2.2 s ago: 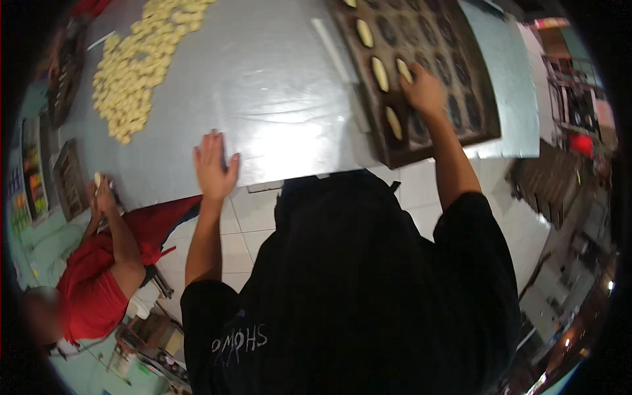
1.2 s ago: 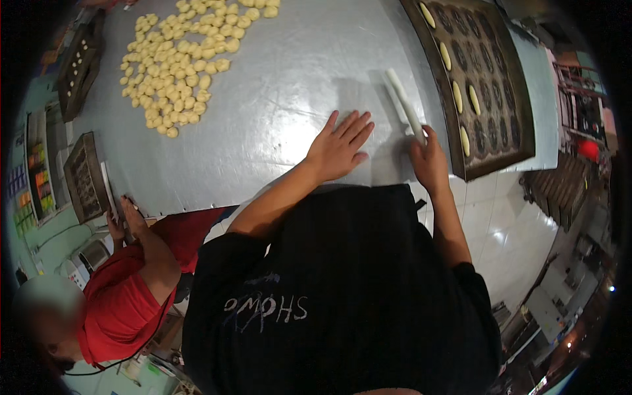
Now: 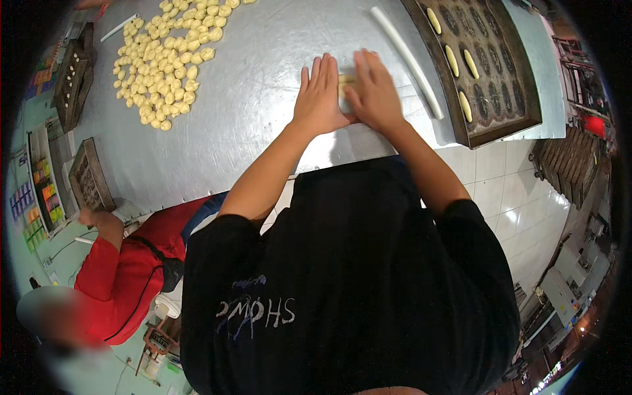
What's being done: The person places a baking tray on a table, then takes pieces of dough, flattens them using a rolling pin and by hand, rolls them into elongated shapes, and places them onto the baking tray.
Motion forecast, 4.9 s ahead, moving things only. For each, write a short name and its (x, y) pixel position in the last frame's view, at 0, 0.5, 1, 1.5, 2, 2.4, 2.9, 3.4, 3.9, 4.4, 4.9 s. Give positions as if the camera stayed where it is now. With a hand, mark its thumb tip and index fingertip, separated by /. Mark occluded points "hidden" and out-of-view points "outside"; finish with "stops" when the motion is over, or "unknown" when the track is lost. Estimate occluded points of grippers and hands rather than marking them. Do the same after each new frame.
white rolling pin: (411, 59) (411, 59) (411, 59) (411, 59) (411, 59) (411, 59) (420, 55) (399, 87) (360, 98) (361, 103) (395, 36)
yellow dough piece: (345, 83) (346, 87) (347, 91) (348, 96) (461, 22) (454, 19) (450, 21) stops
yellow dough piece: hidden hidden hidden hidden hidden hidden outside (342, 60) (350, 88) (349, 82) hidden
left hand: (359, 115)/(331, 62) (330, 139)/(311, 104) (310, 139)/(284, 112) (319, 135)/(294, 111) (326, 127)/(304, 105) (322, 127)/(299, 107) (263, 12)/(257, 1) (341, 68)/(341, 51) (341, 98)/(330, 72) (357, 130)/(335, 91) (356, 130)/(335, 78)
right hand: (352, 88)/(360, 58) (316, 100)/(329, 63) (294, 79)/(302, 48) (364, 90)/(359, 85) (463, 32)/(470, 26) (458, 28)/(464, 25) (412, 87)/(420, 58) (405, 97)/(402, 88) (358, 91)/(365, 58) (369, 114)/(369, 86) (344, 106)/(345, 74)

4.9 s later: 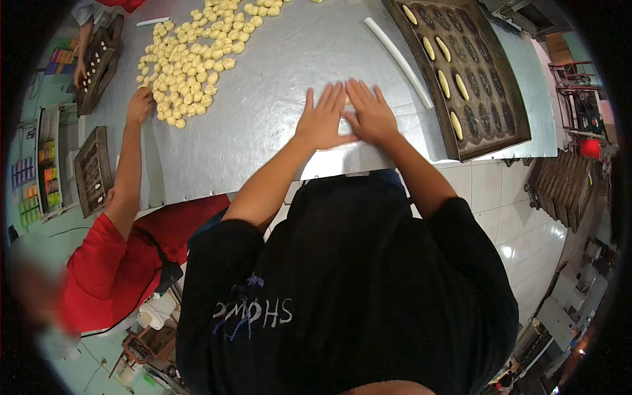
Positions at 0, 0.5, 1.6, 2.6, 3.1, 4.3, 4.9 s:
white rolling pin: (402, 60) (402, 60) (402, 60) (402, 60) (402, 60) (398, 71) (370, 88)
yellow dough piece: (443, 48) (443, 48) (443, 48) (456, 37) (449, 44) (447, 50) (447, 50)
yellow dough piece: hidden hidden outside (430, 19) stops
left hand: (356, 138)/(341, 90) (335, 143)/(321, 110) (337, 130)/(322, 101) (344, 123)/(335, 102) (337, 107)/(332, 93) (381, 111)/(372, 87) (351, 75)/(335, 53)
right hand: (347, 116)/(350, 87) (325, 110)/(332, 82) outside (455, 36)/(459, 34) (445, 46)/(452, 32) (409, 108)/(410, 94) (371, 71)/(383, 46)

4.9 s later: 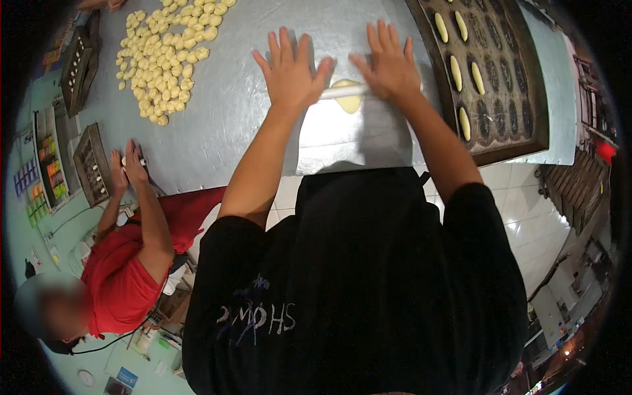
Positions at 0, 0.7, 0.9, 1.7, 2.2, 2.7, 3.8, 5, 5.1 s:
white rolling pin: (348, 91) (383, 51) (383, 51) (383, 51) (383, 51) (383, 51) (350, 53) (365, 78) (373, 58)
yellow dough piece: (348, 96) (345, 95) (342, 101) (338, 111) (362, 105) (493, 113) (483, 119) stops
yellow dough piece: hidden hidden hidden hidden hidden hidden (180, 41) (294, 84) (294, 84)
left hand: (329, 68)/(309, 42) (353, 129)/(328, 70) (343, 148)/(332, 90) (291, 149)/(274, 117) (312, 141)/(290, 112) (328, 125)/(314, 103) (198, 40)/(195, 32) (310, 141)/(284, 100) (317, 122)/(284, 73)
right hand: (355, 60)/(371, 27) (359, 92)/(358, 69) (336, 116)/(344, 82) (295, 81)/(298, 52) (373, 110)/(370, 101) (498, 121)/(505, 113) (372, 83)/(377, 60) (358, 101)/(352, 78) (348, 83)/(342, 60)

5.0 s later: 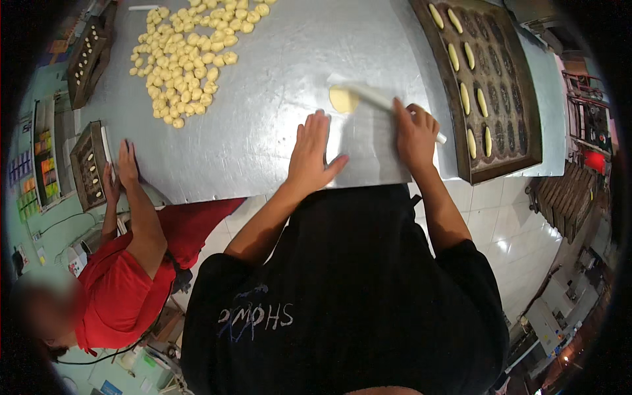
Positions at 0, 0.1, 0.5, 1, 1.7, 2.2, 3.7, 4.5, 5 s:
white rolling pin: (393, 107) (401, 89) (398, 60) (398, 60) (398, 60) (398, 60) (350, 110) (396, 62) (396, 62)
yellow dough piece: (343, 99) (343, 99) (351, 124) (353, 121) (355, 116) (506, 107) (499, 108) stops
yellow dough piece: hidden hidden hidden hidden hidden hidden (353, 114) (347, 125) (344, 122)
left hand: (347, 159)/(327, 117) (354, 142)/(330, 91) (340, 176)/(331, 132) (319, 181)/(297, 146) (342, 163)/(329, 132) (350, 155)/(341, 129) (336, 94)/(317, 65) (347, 177)/(344, 123) (320, 166)/(297, 129)
right hand: (392, 127)/(389, 105) (386, 109)/(384, 87) (352, 154)/(357, 123) (330, 173)/(332, 142) (369, 115)/(368, 110) (509, 124)/(514, 117) (355, 93)/(370, 64) (344, 145)/(354, 114) (310, 141)/(319, 105)

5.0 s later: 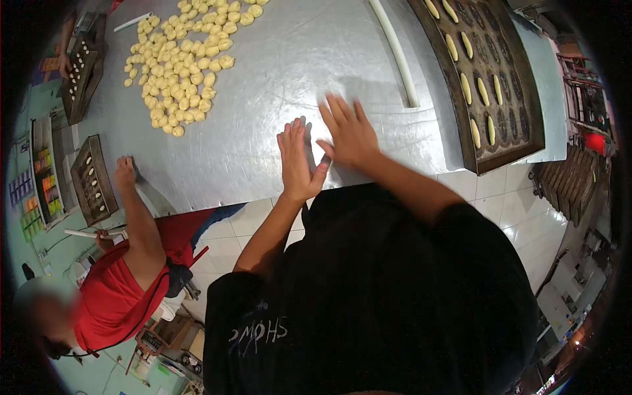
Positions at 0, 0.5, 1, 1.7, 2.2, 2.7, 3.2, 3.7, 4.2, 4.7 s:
white rolling pin: (396, 49) (396, 49) (396, 49) (406, 52) (399, 88) (356, 89) (395, 98) (383, 32) stops
yellow dough piece: (346, 113) (340, 109) (517, 38) (484, 48) stops
yellow dough piece: hidden hidden hidden hidden hidden (363, 102) (362, 105) (360, 120) stops
left hand: (328, 159)/(302, 123) (342, 153)/(312, 120) (358, 137)/(341, 108) (277, 32)/(269, 23) (362, 118)/(367, 97) (346, 72)/(323, 48) (363, 171)/(346, 133) (368, 183)/(355, 125) (355, 182)/(331, 145) (355, 168)/(335, 133)
right hand: (315, 134)/(322, 97) (366, 109)/(359, 98) (522, 67)/(526, 63) (417, 71)/(420, 44) (417, 108)/(411, 91) (364, 63)/(379, 34) (412, 121)/(406, 98) (364, 152)/(369, 115) (342, 162)/(344, 129) (376, 130)/(369, 116)

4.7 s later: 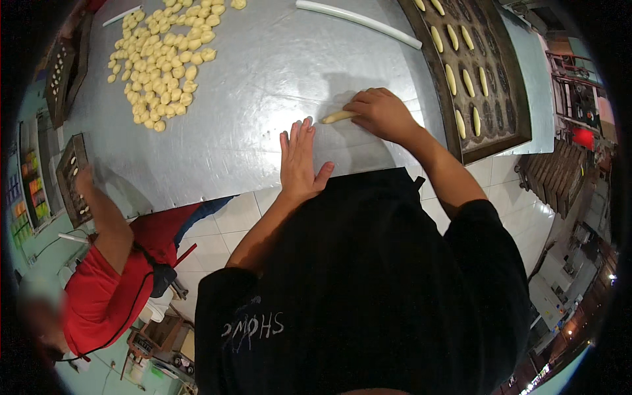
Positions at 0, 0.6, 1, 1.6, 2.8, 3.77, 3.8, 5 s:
white rolling pin: (361, 20) (361, 20) (361, 20) (384, 92) (383, 77) (394, 44) stops
yellow dough piece: (338, 117) hidden (454, 11) stops
yellow dough piece: hidden hidden hidden (294, 19) (337, 94) (323, 116) (322, 116) (505, 115)
left hand: (333, 161)/(311, 126) (349, 137)/(332, 110) (333, 116)/(324, 97) (296, 27)/(294, 24) (335, 140)/(310, 87) (310, 150)/(289, 114) (310, 151)/(289, 114) (354, 121)/(340, 102)

